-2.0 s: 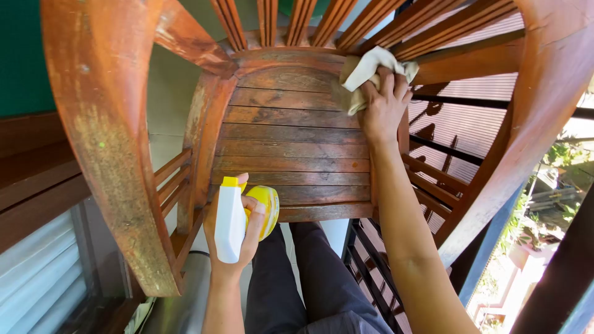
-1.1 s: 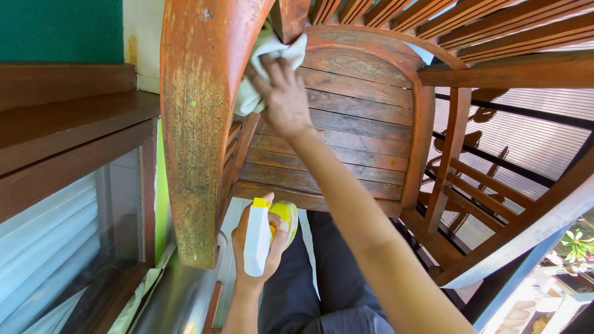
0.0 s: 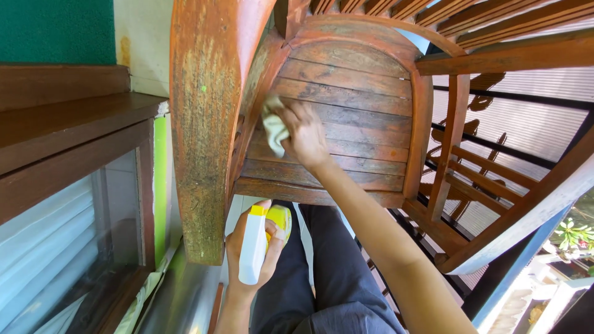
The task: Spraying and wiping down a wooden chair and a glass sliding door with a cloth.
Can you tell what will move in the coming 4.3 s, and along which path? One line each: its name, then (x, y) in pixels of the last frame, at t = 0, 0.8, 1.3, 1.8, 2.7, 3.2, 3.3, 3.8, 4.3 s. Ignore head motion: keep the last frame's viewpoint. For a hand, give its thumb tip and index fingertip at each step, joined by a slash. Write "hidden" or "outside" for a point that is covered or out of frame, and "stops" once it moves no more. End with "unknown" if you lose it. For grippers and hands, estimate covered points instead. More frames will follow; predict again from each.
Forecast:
yellow spray bottle with white head: (262, 238) (264, 236) (263, 238) (261, 238) (290, 219) (304, 208) (302, 206) (295, 208) (306, 198)
pale cleaning cloth: (275, 128) (268, 101) (262, 114) (273, 127) (325, 134) (328, 80) (310, 88) (359, 103) (304, 117)
left hand: (280, 233)/(268, 204) (285, 231)/(272, 203) (284, 232)/(268, 206) (279, 232)/(265, 206) (309, 217)/(296, 203) (321, 202)/(310, 183) (316, 199)/(307, 181) (314, 203)/(302, 185) (321, 192)/(314, 172)
right hand: (277, 128)/(275, 105) (278, 95)/(272, 73) (276, 142)/(248, 125) (259, 157)/(246, 135) (343, 124)/(342, 112) (308, 110)/(315, 85) (298, 119)/(289, 98) (360, 135)/(355, 113) (320, 159)/(306, 147)

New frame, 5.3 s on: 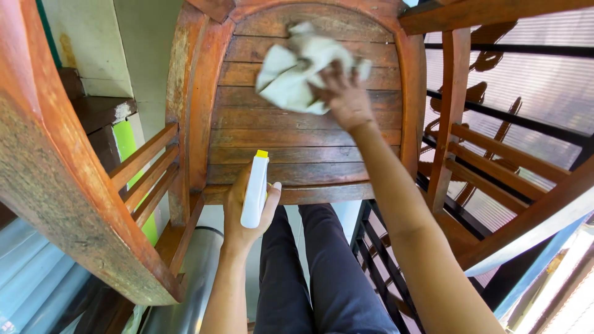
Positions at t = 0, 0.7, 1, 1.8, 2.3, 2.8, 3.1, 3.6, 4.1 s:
yellow spray bottle with white head: (255, 192) (250, 187) (253, 183) (263, 188) (264, 186) (271, 181) (270, 175) (280, 163) (296, 162)
pale cleaning cloth: (304, 72) (303, 42) (369, 84) (388, 105) (287, 104) (323, 79) (290, 80) (364, 16) (373, 48)
left hand: (275, 188)/(264, 161) (271, 180)/(261, 154) (274, 178)/(266, 153) (283, 181)/(274, 156) (286, 179)/(279, 151) (291, 176)/(282, 148) (288, 170)/(280, 143) (299, 160)/(291, 133) (312, 162)/(310, 132)
right hand: (332, 102)/(308, 82) (314, 79)/(302, 65) (351, 125)/(349, 96) (363, 134)/(368, 114) (310, 133)/(297, 118) (278, 128)/(290, 95) (271, 117)/(273, 91) (357, 37)/(369, 2) (373, 76)/(382, 52)

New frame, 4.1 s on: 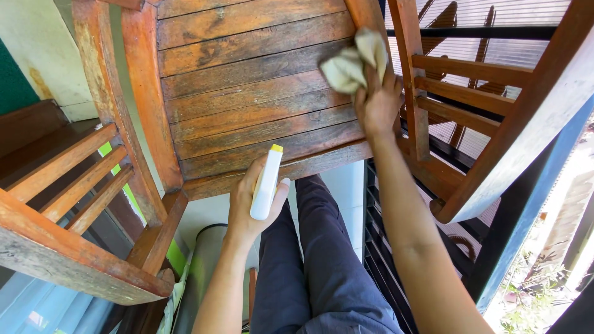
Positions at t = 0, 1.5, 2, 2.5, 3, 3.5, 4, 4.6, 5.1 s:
yellow spray bottle with white head: (266, 186) (272, 193) (264, 186) (258, 192) (235, 187) (241, 194) (240, 227) (233, 242) (229, 248)
pale cleaning cloth: (356, 65) (361, 105) (292, 121) (270, 132) (323, 112) (231, 126) (251, 145) (231, 158) (244, 172)
left hand: (284, 184)/(277, 156) (290, 188)/(281, 162) (283, 182)/(274, 161) (276, 188)/(267, 169) (252, 179)/(241, 158) (256, 189)/(246, 168) (257, 214)/(248, 197) (248, 229)/(237, 229) (246, 232)/(235, 231)
right hand: (363, 90)/(367, 67) (363, 131)/(360, 114) (307, 139)/(291, 133) (277, 155)/(265, 146) (326, 133)/(327, 119) (245, 150)/(225, 141) (268, 175)/(264, 154) (244, 186)/(240, 172) (247, 209)/(247, 180)

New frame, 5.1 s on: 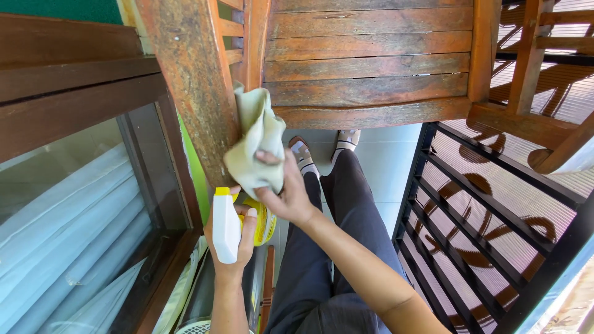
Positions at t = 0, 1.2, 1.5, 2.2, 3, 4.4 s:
yellow spray bottle with white head: (237, 225) (223, 241) (212, 245) (204, 279) (200, 310) (255, 219)
pale cleaning cloth: (255, 144) (231, 143) (205, 55) (216, 88) (209, 1) outside
left hand: (255, 208)/(244, 207) (238, 229)/(225, 203) (228, 237)/(215, 207) (221, 260)/(210, 232) (228, 292)/(205, 258) (286, 203)/(258, 154)
right hand: (256, 184)/(258, 152) (244, 189)/(234, 176) (215, 113)/(191, 89) (220, 115)/(203, 101) (201, 61)/(193, 58) outside

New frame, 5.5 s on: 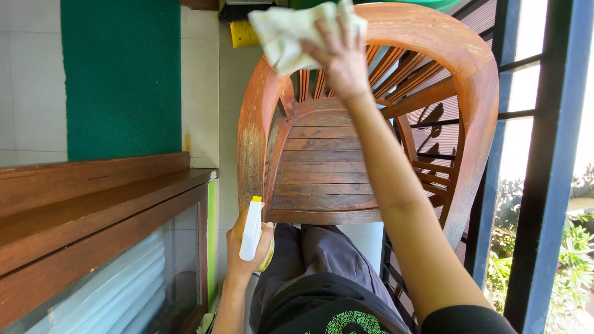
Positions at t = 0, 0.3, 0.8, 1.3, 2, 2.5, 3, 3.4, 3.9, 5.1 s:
yellow spray bottle with white head: (254, 234) (254, 233) (259, 224) (292, 146) (288, 125) (286, 122) (341, 109) (378, 112) (391, 109) (377, 125)
pale cleaning cloth: (302, 37) (288, 45) (358, 32) (323, 67) (350, 41) (434, 35) (458, 41) (445, 42) outside (422, 73)
left hand: (268, 227)/(261, 206) (267, 226)/(261, 205) (272, 216)/(267, 194) (311, 126)/(305, 110) (299, 111)/(295, 94) (300, 102)/(286, 82) (356, 96)/(351, 66) (401, 93)/(395, 76) (408, 95)/(408, 68) (397, 116)/(394, 88)
right hand: (316, 52)/(299, 38) (296, 74)/(280, 58) (364, 55)/(350, 39) (337, 90)/(318, 74) (344, 76)/(341, 44) (422, 71)/(428, 48) (455, 67)/(462, 44) (443, 69)/(449, 45) (364, 38)/(368, 1) (409, 94)/(427, 79)

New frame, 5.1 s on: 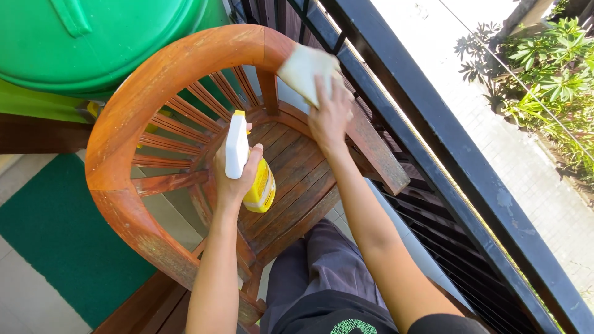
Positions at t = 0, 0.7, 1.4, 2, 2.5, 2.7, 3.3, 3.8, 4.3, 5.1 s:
yellow spray bottle with white head: (248, 165) (258, 169) (253, 198) (240, 218) (248, 223) (253, 222) (224, 230) outside outside outside
pale cleaning cloth: (308, 72) (350, 97) (356, 84) (231, 69) (222, 115) (246, 162) (267, 189) (202, 229) (183, 291) outside
left hand: (262, 147)/(249, 123) (274, 155)/(264, 131) (267, 185)/(260, 162) (244, 202)/(231, 184) (245, 207)/(230, 194) (250, 201)/(233, 190) (229, 207)/(214, 199) outside outside outside
right hand: (309, 97)/(315, 75) (335, 113)/(347, 94) (346, 101)/(358, 79) (255, 95)/(225, 82) (248, 132)/(215, 131) (277, 185)/(257, 187) (262, 190)/(247, 184) (202, 213)/(202, 215) (173, 282)/(176, 267) outside

